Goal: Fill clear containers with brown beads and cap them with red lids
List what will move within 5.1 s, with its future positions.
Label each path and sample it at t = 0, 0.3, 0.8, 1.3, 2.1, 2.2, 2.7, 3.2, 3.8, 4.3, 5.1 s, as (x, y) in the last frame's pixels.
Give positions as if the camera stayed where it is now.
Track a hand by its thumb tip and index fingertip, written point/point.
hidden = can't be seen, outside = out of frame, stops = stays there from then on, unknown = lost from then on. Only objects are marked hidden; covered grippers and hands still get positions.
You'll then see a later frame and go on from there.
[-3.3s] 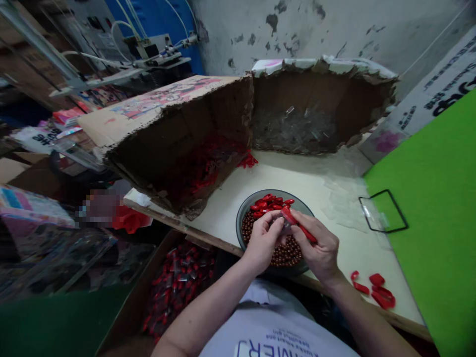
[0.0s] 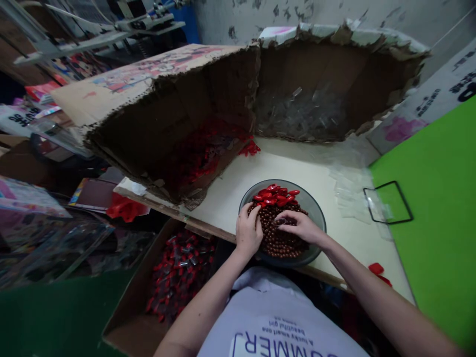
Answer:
clear plastic container: (281, 222) (284, 218) (286, 202) (295, 205) (288, 204) (287, 207) (286, 214) (285, 218) (291, 226) (293, 229) (294, 236)
red plastic lid: hidden hidden hidden hidden (305, 200) (303, 201) (314, 206) (309, 203) (302, 211) (304, 216) (303, 227)
left hand: (257, 217)/(262, 206) (276, 223)/(278, 207) (297, 218)/(292, 198) (301, 221)/(295, 195) (293, 214)/(288, 203) (287, 212)/(284, 205) (283, 219)/(285, 211) (286, 222)/(288, 215) (288, 227)/(294, 218) (290, 232)/(298, 223) (293, 232)/(295, 228)
right hand: (280, 227)/(275, 221) (286, 221)/(283, 212) (292, 207)/(286, 202) (284, 207)/(277, 201) (296, 206)/(297, 197) (300, 207)/(298, 198) (306, 218)/(305, 202) (307, 215)/(306, 198) (303, 226)/(301, 210) (304, 230)/(302, 216) (305, 188)/(292, 189)

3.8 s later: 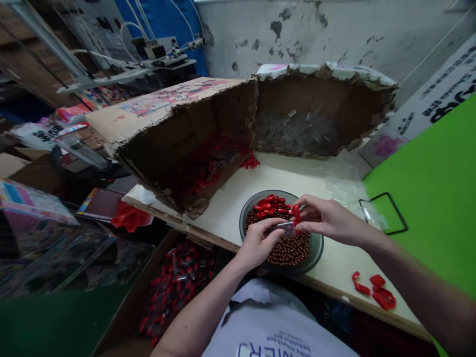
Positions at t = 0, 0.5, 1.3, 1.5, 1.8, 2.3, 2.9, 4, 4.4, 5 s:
clear plastic container: (287, 229) (289, 232) (290, 239) (293, 238) (293, 241) (291, 246) hidden hidden hidden hidden
red plastic lid: (296, 215) (298, 219) (298, 231) (302, 230) (300, 234) (297, 241) hidden hidden hidden hidden
left hand: (285, 230)/(290, 223) (286, 234)/(293, 226) (289, 235)/(292, 233) (292, 234)/(292, 233) (292, 222)/(288, 234) (289, 226)/(286, 240) (180, 254)/(178, 257) unknown
right hand: (297, 228)/(295, 215) (298, 232)/(296, 220) (298, 195)/(288, 196) (295, 201)/(289, 201) (290, 202)/(279, 205) (288, 210)/(272, 214) (331, 204)/(328, 201) (335, 223)/(336, 216) (337, 220)/(333, 213) (314, 221)/(309, 213)

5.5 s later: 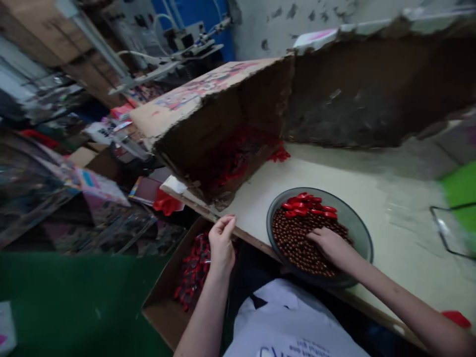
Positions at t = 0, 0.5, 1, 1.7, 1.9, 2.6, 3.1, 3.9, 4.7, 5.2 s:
clear plastic container: (314, 239) (319, 235) (333, 223) (327, 234) (324, 236) (310, 234) (304, 225) (295, 222) (317, 242) (325, 246)
red plastic lid: hidden hidden hidden hidden hidden hidden hidden (330, 212) (332, 222) (332, 237)
left hand: (235, 220)/(233, 220) (226, 220)/(222, 220) (285, 224)/(292, 218) (329, 229)/(329, 227) (327, 228)/(330, 229) (316, 236)/(314, 231) (292, 206)/(309, 221) (284, 207)/(302, 216) (325, 239)/(325, 237) (328, 235)/(327, 246)
right hand: (318, 239)/(308, 240) (318, 239)/(317, 232) (337, 229)/(331, 207) (340, 239)/(324, 221) (337, 241)/(327, 226) (333, 239)/(336, 240) (329, 219)/(324, 217) (328, 217)/(328, 215) (324, 218)/(325, 220) (319, 215)/(307, 224)

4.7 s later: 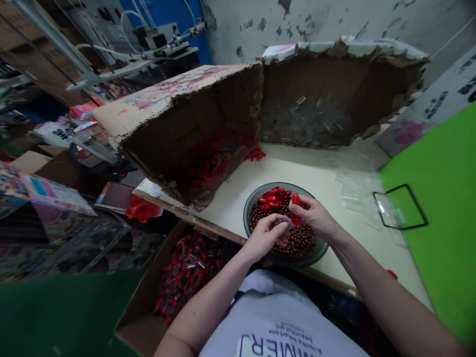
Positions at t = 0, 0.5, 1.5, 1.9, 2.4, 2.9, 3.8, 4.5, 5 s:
clear plastic container: (285, 227) (290, 230) (293, 237) (301, 238) (295, 238) (295, 238) (289, 238) (192, 241) hidden
red plastic lid: (295, 208) (295, 221) (300, 227) (306, 228) (298, 229) (298, 230) (295, 235) (194, 232) hidden
left hand: (290, 223)/(292, 223) (291, 220)/(293, 230) (295, 225)/(296, 235) (303, 229)/(301, 239) (297, 228)/(294, 240) (300, 230)/(295, 242) (289, 219)/(286, 238) (192, 230)/(194, 243) unknown
right hand: (289, 206)/(290, 208) (285, 203)/(276, 212) (296, 207)/(284, 214) (302, 208)/(287, 222) (289, 214)/(286, 222) (291, 209)/(281, 218) (289, 203)/(277, 213) (344, 198)/(340, 198) (347, 208)/(345, 204)

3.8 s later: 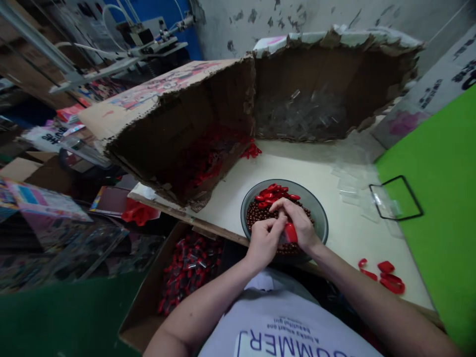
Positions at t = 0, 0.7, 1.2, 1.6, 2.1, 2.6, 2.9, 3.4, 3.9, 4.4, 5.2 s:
clear plastic container: (285, 236) (189, 243) hidden hidden hidden hidden hidden hidden hidden hidden hidden
red plastic lid: (291, 233) (191, 234) hidden hidden hidden hidden hidden hidden hidden hidden hidden
clear plastic container: hidden hidden (340, 200) (318, 206) (289, 222) (275, 223) (280, 222) (285, 207) (285, 210) (281, 216) (263, 207)
left hand: (284, 218)/(282, 237) (189, 232)/(191, 245) unknown
right hand: (284, 201)/(272, 212) (340, 193)/(335, 192) (343, 202)/(341, 198) (318, 211)/(320, 199) (291, 223)/(289, 219) (275, 223)/(272, 226) (278, 224)/(274, 218) (292, 208)/(287, 197) (297, 208)/(288, 200) (293, 218)/(291, 214) (266, 207)/(263, 202)

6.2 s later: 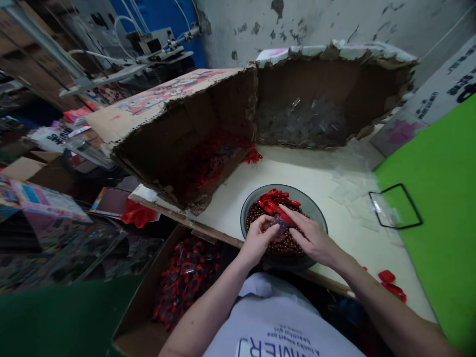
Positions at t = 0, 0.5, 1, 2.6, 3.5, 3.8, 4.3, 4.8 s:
clear plastic container: (278, 229) (281, 231) (289, 230) (288, 245) hidden hidden hidden hidden
red plastic lid: (284, 217) (284, 216) (289, 215) (296, 244) hidden hidden hidden hidden
clear plastic container: hidden hidden hidden hidden (358, 207) (358, 204) (302, 223) hidden
left hand: (282, 225)/(279, 224) (286, 226)/(287, 224) (288, 222)/(291, 222) (292, 227)/(288, 248) (187, 254)/(183, 254) (213, 229)/(206, 220) (279, 229)/(282, 227) (263, 227)/(272, 219)
right hand: (290, 227)/(278, 205) (288, 226)/(282, 206) (297, 227)/(291, 207) (284, 207)/(270, 201) (353, 208)/(357, 204) (351, 203)/(353, 198) (300, 225)/(298, 224) (284, 232)/(280, 236)

